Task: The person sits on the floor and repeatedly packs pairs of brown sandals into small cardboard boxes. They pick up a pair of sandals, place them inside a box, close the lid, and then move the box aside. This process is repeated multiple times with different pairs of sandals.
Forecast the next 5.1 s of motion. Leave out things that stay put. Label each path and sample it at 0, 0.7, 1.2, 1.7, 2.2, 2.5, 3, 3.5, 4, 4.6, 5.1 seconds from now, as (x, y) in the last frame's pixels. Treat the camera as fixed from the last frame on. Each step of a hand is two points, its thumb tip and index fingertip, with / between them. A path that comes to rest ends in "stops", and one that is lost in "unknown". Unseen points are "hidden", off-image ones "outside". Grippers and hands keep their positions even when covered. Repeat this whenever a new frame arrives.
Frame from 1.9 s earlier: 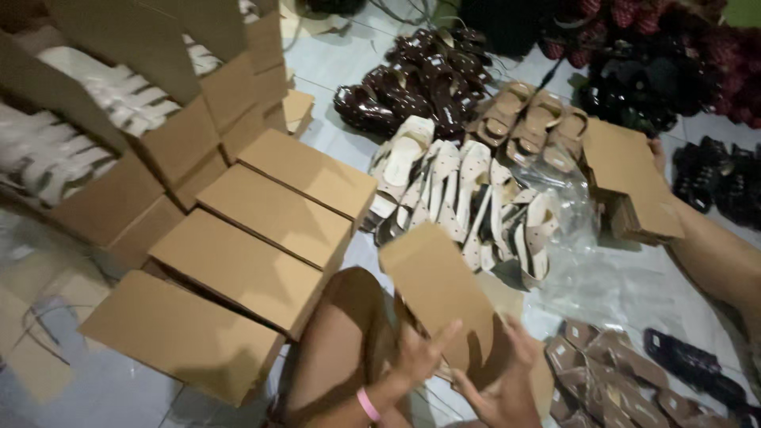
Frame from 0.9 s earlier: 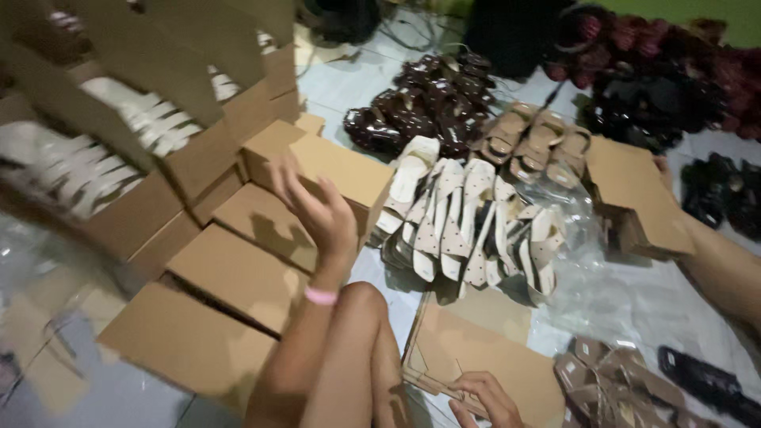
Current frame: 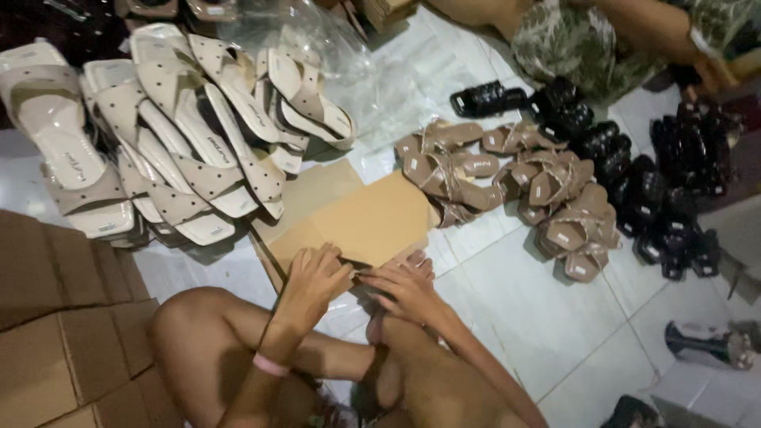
brown cardboard shoe box: (354, 228) (356, 240) (366, 241) (361, 241) (357, 239) (362, 237) (361, 264) (351, 237) (345, 239) stops
brown cross-strap sandal: (440, 138) (440, 138) (440, 138) (440, 138) (440, 138) (440, 138) (440, 138) (440, 138) (443, 123) (480, 126) (427, 235)
brown cross-strap sandal: (449, 181) (449, 181) (449, 181) (449, 181) (449, 181) (449, 181) (449, 181) (449, 181) (450, 165) (468, 171) (447, 236)
left hand: (331, 289)/(347, 266) (293, 268)/(274, 241) (318, 264)/(322, 249) (316, 256)/(305, 230) (326, 264)/(315, 264) (328, 254)/(311, 243) (271, 262)/(293, 255) (286, 222)/(277, 226) (263, 275)/(256, 265) (264, 286)/(262, 281) (377, 277)/(387, 242)
right hand: (377, 300)/(364, 280) (358, 253)/(374, 252) (376, 261)/(378, 255) (394, 264)/(392, 242) (402, 237)/(405, 221) (387, 237)/(400, 209) (427, 286)/(444, 265) (412, 253)/(416, 225) (427, 129)/(464, 124) (483, 160)/(492, 156) (427, 270)/(434, 267)

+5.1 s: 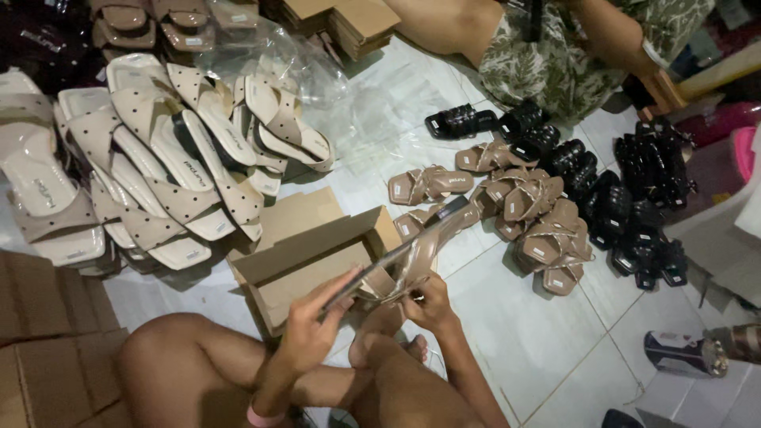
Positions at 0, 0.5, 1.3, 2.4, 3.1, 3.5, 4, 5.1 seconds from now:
brown cardboard shoe box: (312, 271) (312, 271) (312, 271) (312, 271) (312, 271) (312, 271) (317, 267) (337, 253)
brown cross-strap sandal: (392, 256) (363, 257) (323, 266) (307, 258) stops
brown cross-strap sandal: (419, 256) (411, 253) (433, 279) (414, 279) (365, 268) (330, 269) (327, 271) (339, 259)
left hand: (345, 300)/(354, 264) (326, 307)/(319, 277) (279, 293)/(275, 265) (357, 301)/(347, 253) (321, 310)/(306, 273) (294, 308)/(283, 292) (290, 307)/(281, 286) (287, 277)/(283, 244)
right hand: (400, 291)/(406, 287) (391, 288)/(393, 275) (418, 333)/(460, 299) (434, 283)/(435, 257) (425, 253)/(398, 250) (383, 260)/(384, 240) (371, 263)/(375, 244) (398, 280)/(392, 243)

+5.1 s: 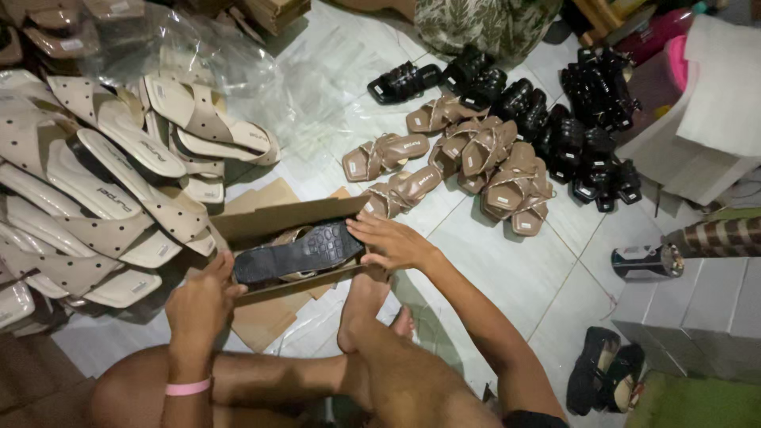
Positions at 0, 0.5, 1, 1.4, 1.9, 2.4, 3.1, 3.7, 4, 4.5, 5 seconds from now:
brown cardboard shoe box: (291, 250) (286, 250) (286, 256) (280, 253) (273, 256) (287, 249) (294, 248) (287, 250) (281, 262) (222, 349) outside
left hand: (245, 286)/(232, 254) (235, 276)/(225, 239) (254, 298)/(222, 259) (248, 292)/(214, 260) (247, 297)/(215, 263) (252, 288)/(207, 260) (269, 294)/(273, 278) (255, 304)/(268, 281) (256, 306)/(263, 285) (276, 354)/(212, 371) outside
right hand: (363, 261)/(349, 225) (352, 257)/(339, 226) (341, 263)/(337, 232) (331, 260)/(323, 234) (243, 220)/(211, 190) (322, 277)/(285, 266) (335, 275)/(303, 263) (335, 275)/(310, 262) (326, 283)/(303, 265) (283, 360)/(253, 296) outside

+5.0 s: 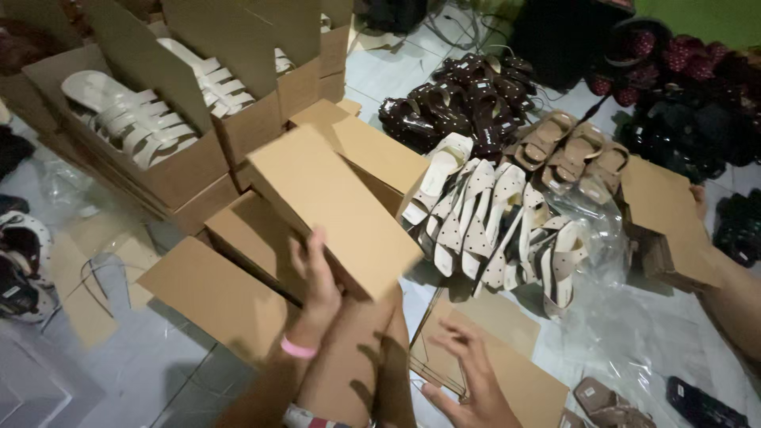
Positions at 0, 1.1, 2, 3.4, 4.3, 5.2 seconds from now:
brown cardboard shoe box: (333, 212) (430, 237) stops
brown cardboard shoe box: (505, 371) (504, 352) (541, 342) (525, 363) (522, 365) (517, 357)
left hand: (317, 232)/(302, 225) (444, 356)/(463, 346) (495, 334)/(498, 297) (499, 336)/(513, 314) (499, 335)/(503, 319) (497, 290)/(497, 296)
right hand: (423, 386)/(434, 337) (476, 357)/(477, 341) (556, 401)/(575, 396) (541, 405)/(556, 391) (555, 400)/(578, 396) outside

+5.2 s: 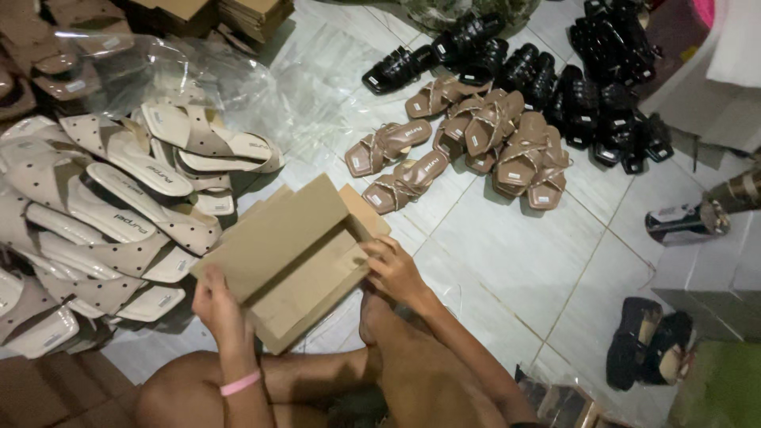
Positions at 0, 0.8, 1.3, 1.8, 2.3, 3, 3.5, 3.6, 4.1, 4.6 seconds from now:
brown cross-strap sandal: (386, 146) (394, 141) (355, 230) (331, 248) (311, 258) (295, 265) (299, 266) (300, 266) (304, 264) (265, 271)
brown cross-strap sandal: (404, 182) (401, 175) (388, 209) (359, 240) (403, 245) (404, 255) (405, 265) (405, 265) (403, 253) (368, 243)
left hand: (210, 269)/(222, 263) (270, 307)/(235, 295) (328, 298)/(301, 263) (302, 323)/(300, 298) (260, 305)/(268, 283) (259, 294)/(251, 273) (262, 300)/(264, 275) (259, 299)/(261, 281) (276, 293)/(269, 276) (339, 288)/(334, 247)
right hand: (371, 276)/(368, 263) (386, 154)/(401, 148) (376, 249)/(393, 246) (346, 282)/(351, 269) (398, 264)/(426, 245) (426, 270)/(448, 259) (443, 288)/(459, 264) (445, 289)/(460, 263) (450, 235)/(421, 224) (419, 227)/(393, 219)

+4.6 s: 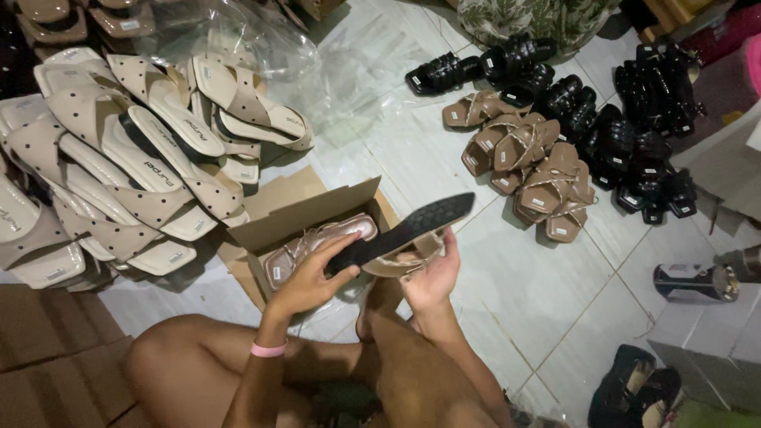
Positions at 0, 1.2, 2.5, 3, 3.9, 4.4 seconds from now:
brown cardboard shoe box: (312, 241) (305, 244) (317, 235) (314, 243) (321, 239) (324, 232)
brown cross-strap sandal: (402, 235) (315, 248) (315, 248) (315, 248) hidden hidden
left hand: (361, 274)/(362, 233) (259, 294)/(242, 269) (285, 272)/(261, 240) (282, 273)/(257, 239) (301, 281)/(301, 260) (300, 277)/(307, 259)
right hand: (447, 232)/(424, 218) (385, 231)/(382, 204) (366, 247)/(381, 207) (301, 219)/(296, 159) (345, 270)/(321, 252) (362, 264)/(338, 248)

